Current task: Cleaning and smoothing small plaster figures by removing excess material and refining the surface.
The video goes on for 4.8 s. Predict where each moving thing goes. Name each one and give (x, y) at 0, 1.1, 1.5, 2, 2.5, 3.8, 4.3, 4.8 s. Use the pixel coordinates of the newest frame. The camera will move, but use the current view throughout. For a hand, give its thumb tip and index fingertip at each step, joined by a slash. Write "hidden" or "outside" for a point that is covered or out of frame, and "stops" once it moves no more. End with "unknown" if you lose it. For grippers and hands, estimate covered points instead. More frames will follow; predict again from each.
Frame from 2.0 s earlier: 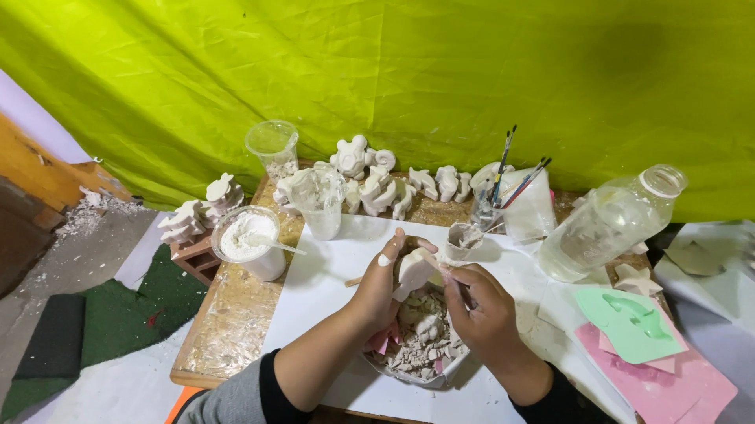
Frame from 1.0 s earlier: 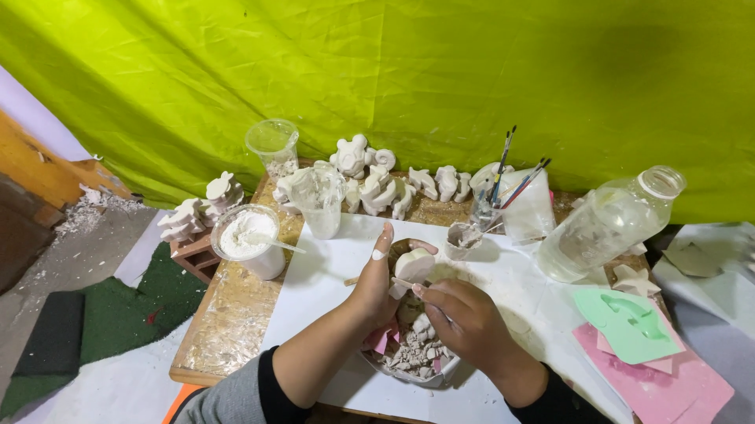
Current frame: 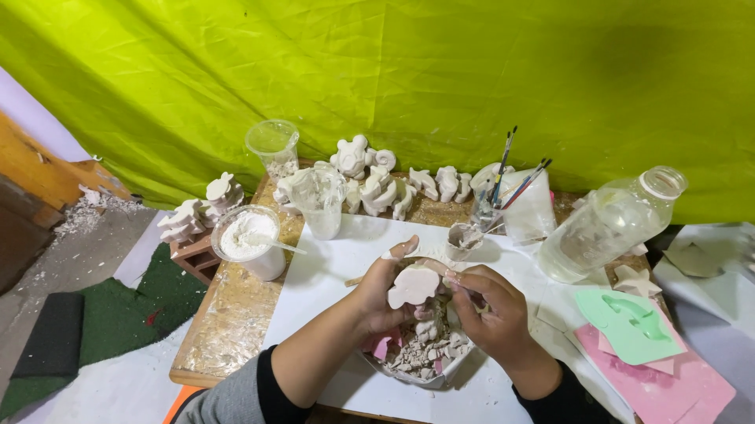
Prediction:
thin wooden stick: (452, 281) (433, 288) (442, 279) (442, 279) (434, 284) (448, 271) (448, 271) (432, 272)
left hand: (418, 238)/(445, 274) (413, 235)/(443, 277) (413, 235)/(444, 276) (412, 233)/(444, 274) (410, 232)/(442, 272) (411, 233)/(438, 267) (411, 235)/(434, 256) (407, 235)/(434, 255)
right hand: (457, 289)/(454, 281) (450, 307)/(444, 295) (456, 299)/(454, 290) (457, 298)/(455, 291) (448, 302)/(446, 295) (454, 285)/(454, 280) (451, 286)/(448, 279) (445, 288)/(443, 280)

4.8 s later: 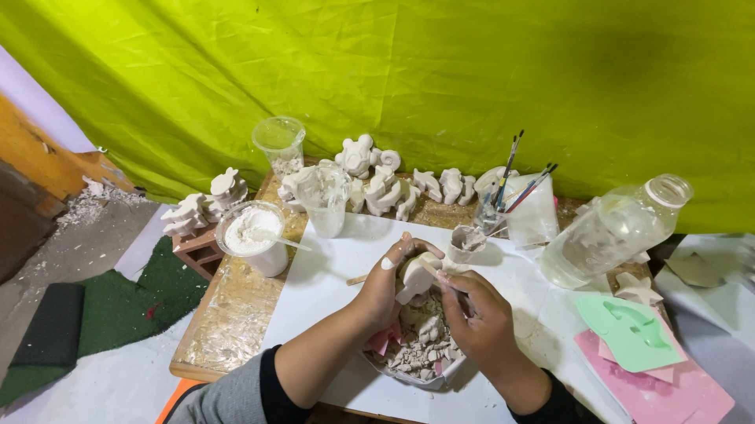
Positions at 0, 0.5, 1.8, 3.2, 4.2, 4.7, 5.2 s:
thin wooden stick: (435, 273) (419, 284) (409, 294) (425, 287) (425, 286) (433, 282) (438, 273)
left hand: (411, 236)/(438, 257) (401, 227)/(436, 256) (390, 224)/(433, 249) (402, 228)/(436, 253) (405, 230)/(435, 253) stops
right hand: (448, 290)/(446, 282) (435, 299)/(431, 296) (426, 306)/(420, 301) (435, 295)/(428, 290) (436, 297)/(429, 294) (441, 293)/(434, 288) (444, 288)/(438, 280)

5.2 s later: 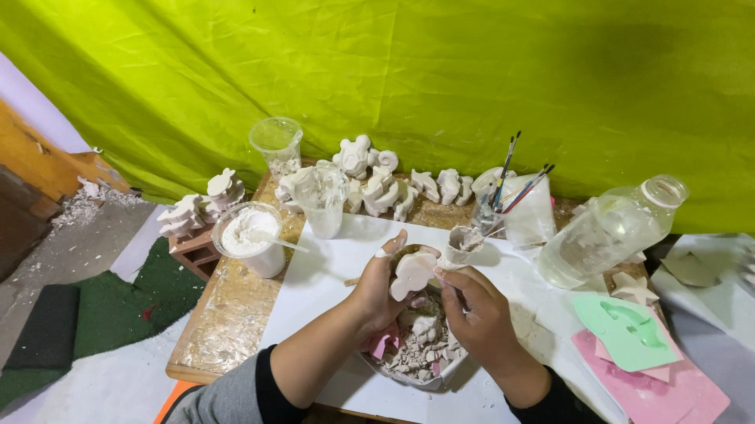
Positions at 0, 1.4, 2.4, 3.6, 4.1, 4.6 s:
thin wooden stick: (436, 272) (438, 273) (417, 284) (435, 274) stops
left hand: (406, 231)/(435, 255) (414, 240)/(437, 255) (415, 240)/(436, 257) (417, 239)/(440, 256) (416, 245)/(440, 249) (413, 246)/(433, 244)
right hand: (442, 287)/(437, 280) (444, 289)/(438, 278) (437, 303)/(428, 291) (448, 282)/(435, 282) (448, 289)/(438, 286) (455, 285)/(442, 282)

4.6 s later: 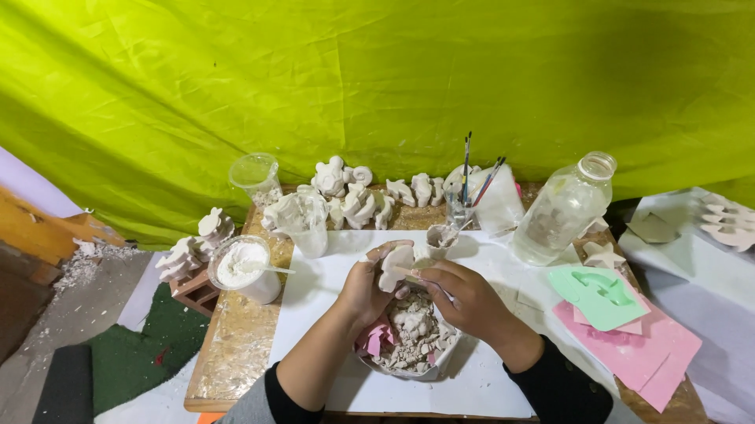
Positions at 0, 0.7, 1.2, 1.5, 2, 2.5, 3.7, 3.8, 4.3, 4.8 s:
white plaster figure: (396, 267) (397, 260) (397, 256) (404, 258) (415, 260) (423, 250) (426, 253) (425, 252) (423, 248) (407, 263)
thin wooden stick: (412, 273) (418, 270) (415, 261) (431, 255) (444, 249) (452, 236) (460, 236) (460, 236) (459, 240) (427, 259)
left hand: (391, 250)/(410, 245) (388, 241)/(412, 240) (384, 243)/(404, 243) (388, 241)/(403, 252) (398, 241)/(403, 240) (407, 251)/(417, 249) (419, 264)/(415, 241) (419, 263)/(416, 240) (409, 255)/(407, 238) (393, 256)/(411, 248)
right hand: (427, 279)/(415, 278) (429, 279)/(414, 279) (431, 271)/(416, 268) (432, 269)/(427, 253) (424, 266)/(429, 266) (451, 243)/(451, 259) (454, 246)/(452, 252) (454, 248)/(453, 252) (448, 253)/(447, 251) (431, 275)/(425, 259)

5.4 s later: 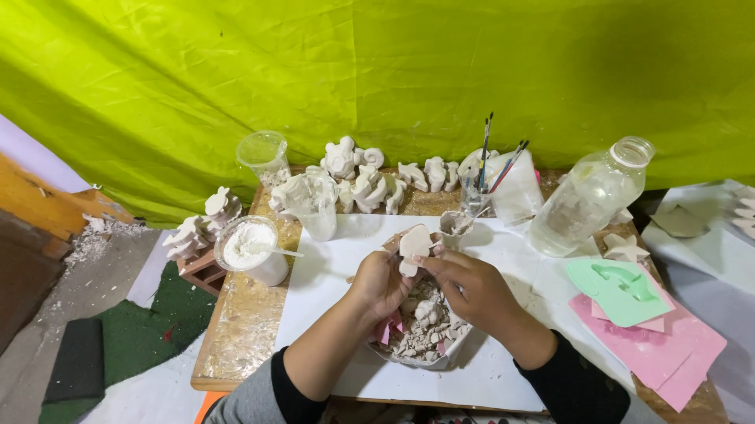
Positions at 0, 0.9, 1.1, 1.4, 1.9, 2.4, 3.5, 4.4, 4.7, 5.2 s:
white plaster figure: (414, 249) (401, 238) (399, 233) (413, 221) (429, 199) (417, 196) stops
thin wooden stick: (419, 261) (406, 282) (410, 278) (408, 284) (404, 294) hidden (503, 306) stops
yellow silicone mold: hidden hidden hidden hidden hidden hidden outside outside outside (495, 248)
left hand: (396, 242)/(416, 240) (382, 233)/(409, 229) (392, 228)/(396, 215) (424, 234)/(418, 196) (415, 210)/(438, 186) (409, 232)/(421, 215) (379, 256)/(390, 248) (401, 252)/(410, 243) (402, 250)/(408, 241) (399, 240)/(413, 235)
right hand: (442, 268)/(423, 267) (428, 284)/(411, 282) (432, 282)/(416, 279) (433, 287)/(413, 284) (435, 296)/(415, 292) (424, 303)/(418, 277) (628, 287)/(623, 264) outside outside (535, 255)/(527, 255)

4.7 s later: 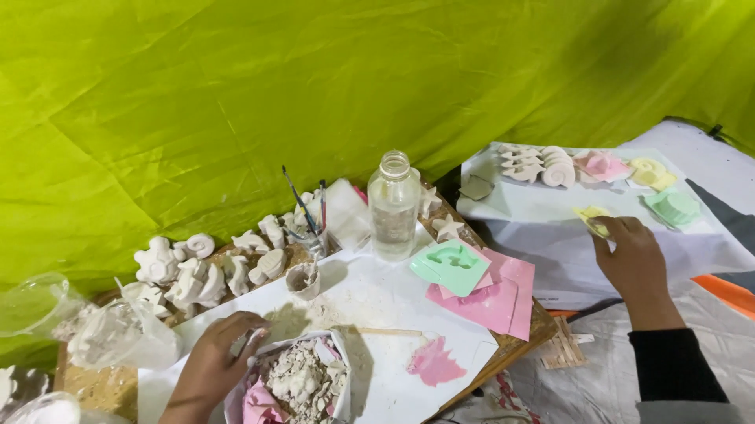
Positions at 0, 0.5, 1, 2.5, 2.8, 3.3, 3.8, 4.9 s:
yellow silicone mold: (595, 220) (323, 313) (264, 350) (225, 353) (229, 341) (227, 351) (220, 351) (216, 353)
small white paper piece: hidden (358, 296) (303, 321) (274, 312) (274, 316) (272, 322) (282, 306) (282, 309)
left hand: (265, 340)/(269, 325) (248, 338)/(263, 323) (258, 337)/(256, 351) (240, 335)/(245, 341) (261, 343)/(253, 345) (244, 335)/(241, 349) (237, 333)/(235, 349) (227, 333)/(225, 354)
right hand: (599, 237)/(595, 219) (375, 289)/(371, 289) (323, 306)/(317, 297) (271, 368)/(269, 334) (268, 365)/(270, 337) (288, 325)/(289, 324) (303, 303)/(304, 304) (294, 306)/(295, 291)

